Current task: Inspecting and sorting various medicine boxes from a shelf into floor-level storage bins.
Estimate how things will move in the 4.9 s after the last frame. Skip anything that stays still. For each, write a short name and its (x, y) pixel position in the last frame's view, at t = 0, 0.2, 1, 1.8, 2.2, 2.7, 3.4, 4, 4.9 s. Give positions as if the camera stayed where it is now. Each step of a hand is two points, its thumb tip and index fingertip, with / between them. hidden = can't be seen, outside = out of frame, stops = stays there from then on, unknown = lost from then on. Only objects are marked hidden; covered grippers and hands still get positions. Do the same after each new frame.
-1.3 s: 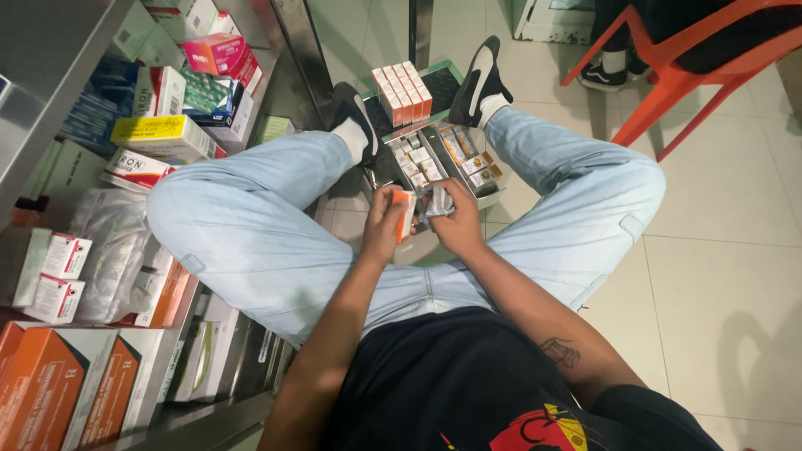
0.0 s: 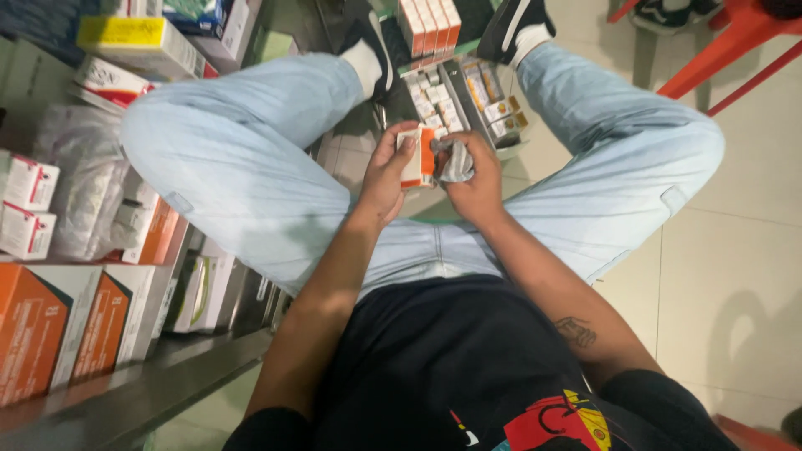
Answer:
small orange and white medicine box: (417, 158) (414, 159) (409, 179) (415, 184) (415, 181) (411, 171) (410, 175) (420, 169) (402, 150)
crumpled gray cloth: (456, 162) (453, 162) (436, 183) outside hidden (519, 79) (433, 195) (464, 160) (438, 183)
left hand: (412, 141)/(412, 125) (410, 141)/(410, 126) (419, 166)/(420, 156) (426, 158)/(417, 155) (425, 155)/(417, 150) (405, 143)/(415, 147) (405, 141)/(427, 142) (416, 148)/(431, 133) (396, 146)/(389, 117)
right hand: (442, 154)/(445, 142) (437, 160)/(439, 140) (426, 192)/(429, 168) outside unknown

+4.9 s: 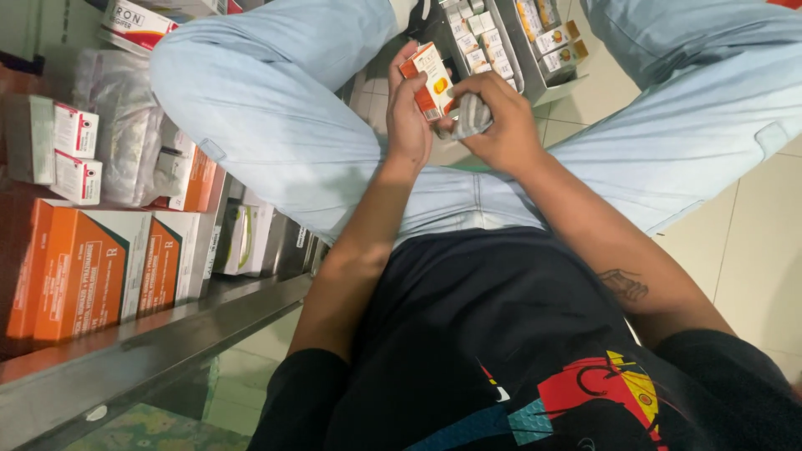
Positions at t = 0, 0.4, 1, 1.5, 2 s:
small orange and white medicine box: (430, 83) (438, 80) (437, 77) (442, 69) (429, 73)
left hand: (423, 77)/(414, 44) (431, 75)/(425, 39) (443, 70)/(422, 34) (452, 74)/(430, 38) (440, 83)/(412, 44)
right hand: (438, 122)/(454, 94) (457, 104)/(462, 90) (471, 106)/(459, 92) (477, 97)/(467, 82) (468, 96)/(459, 85)

